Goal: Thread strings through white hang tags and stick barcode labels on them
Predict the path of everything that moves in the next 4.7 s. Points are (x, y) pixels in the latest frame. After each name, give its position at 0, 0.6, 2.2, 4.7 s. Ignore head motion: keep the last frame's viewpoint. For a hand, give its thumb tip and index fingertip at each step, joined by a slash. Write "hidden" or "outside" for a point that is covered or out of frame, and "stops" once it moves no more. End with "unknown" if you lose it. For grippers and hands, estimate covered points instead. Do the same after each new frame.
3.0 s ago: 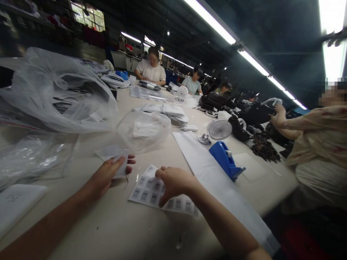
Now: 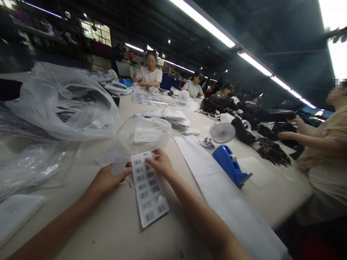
barcode label sheet: (148, 188) (144, 199) (155, 198) (155, 198)
white hang tag: (119, 166) (115, 163) (128, 171) (116, 162)
long white sheet: (223, 192) (223, 192) (223, 192) (198, 143)
small barcode sticker: hidden hidden (129, 176) (117, 165)
left hand: (132, 169)/(130, 164) (130, 165)/(127, 163) (122, 159)/(138, 157) (112, 149)/(126, 149)
right hand: (147, 160)/(152, 153) (143, 164)/(139, 159) (132, 171)/(130, 170) (219, 122)/(216, 123)

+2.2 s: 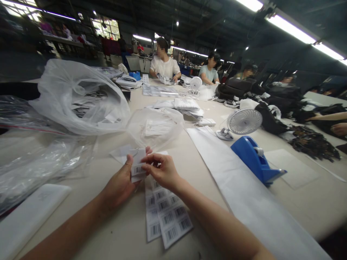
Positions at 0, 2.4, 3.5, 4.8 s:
white hang tag: (138, 165) (127, 156) (144, 184) (141, 171)
long white sheet: (239, 188) (215, 134) (207, 139) (207, 139)
small barcode sticker: (139, 170) (128, 159) (140, 190) hidden
left hand: (132, 153)/(148, 150) (122, 142)/(136, 142) (148, 169)/(157, 178) (143, 166)/(144, 172)
right hand: (142, 166)/(140, 164) (242, 107)/(238, 109) (146, 169)/(147, 156) (147, 175)/(146, 175)

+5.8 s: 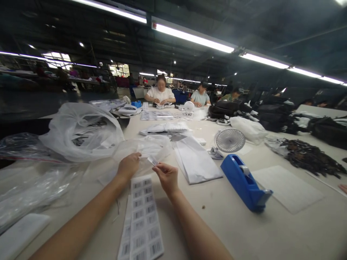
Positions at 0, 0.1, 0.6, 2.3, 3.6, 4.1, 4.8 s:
white hang tag: (152, 161) (154, 161) (150, 165) (158, 157) (141, 170) (141, 171) (138, 176)
left hand: (139, 159)/(143, 156) (138, 163)/(139, 158) (133, 184)/(132, 174) (153, 147)/(151, 145) (126, 174)/(128, 171) stops
right hand: (154, 168)/(153, 167) (155, 166)/(154, 166) (149, 169)/(150, 172) (158, 161)/(157, 164) (143, 178)/(142, 178) (144, 178)/(142, 178) (142, 181)/(141, 182)

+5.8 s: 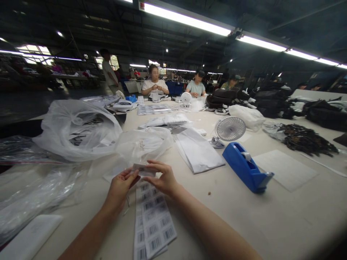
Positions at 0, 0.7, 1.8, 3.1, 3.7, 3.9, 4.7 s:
white hang tag: (144, 170) (143, 167) (141, 170) (140, 178) (140, 178) (137, 176) (144, 179)
small barcode sticker: hidden hidden (137, 170) hidden hidden hidden (146, 179)
left hand: (140, 172)/(138, 168) (144, 172)/(142, 171) (117, 163)/(115, 162) (144, 170)/(148, 176) (146, 171)/(146, 176) (142, 171)/(142, 174) (147, 175)/(145, 172)
right hand: (144, 177)/(146, 166) (152, 166)/(150, 170) (152, 167)/(152, 167) (148, 169)/(150, 163) (148, 166)/(148, 164) (139, 175)/(143, 174) (147, 169)/(152, 166)

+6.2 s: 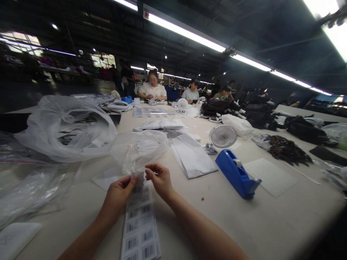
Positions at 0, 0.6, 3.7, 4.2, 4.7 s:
white hang tag: (138, 182) (138, 183) hidden (130, 192) (120, 187)
right hand: (145, 171)/(145, 170) (142, 175)/(144, 180) unknown

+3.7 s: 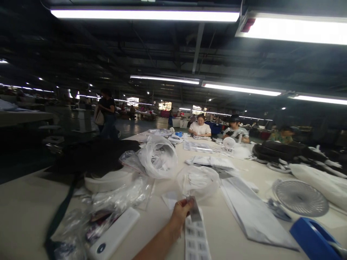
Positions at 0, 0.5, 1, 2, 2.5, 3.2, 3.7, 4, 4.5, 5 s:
white hang tag: hidden (196, 211) (191, 203) (198, 210) (199, 209) (200, 209) (202, 209) (204, 206) (211, 201) (224, 207)
thin white tag string: hidden hidden hidden (198, 196) (200, 197) (201, 198) (203, 201) (206, 201) (208, 193) hidden

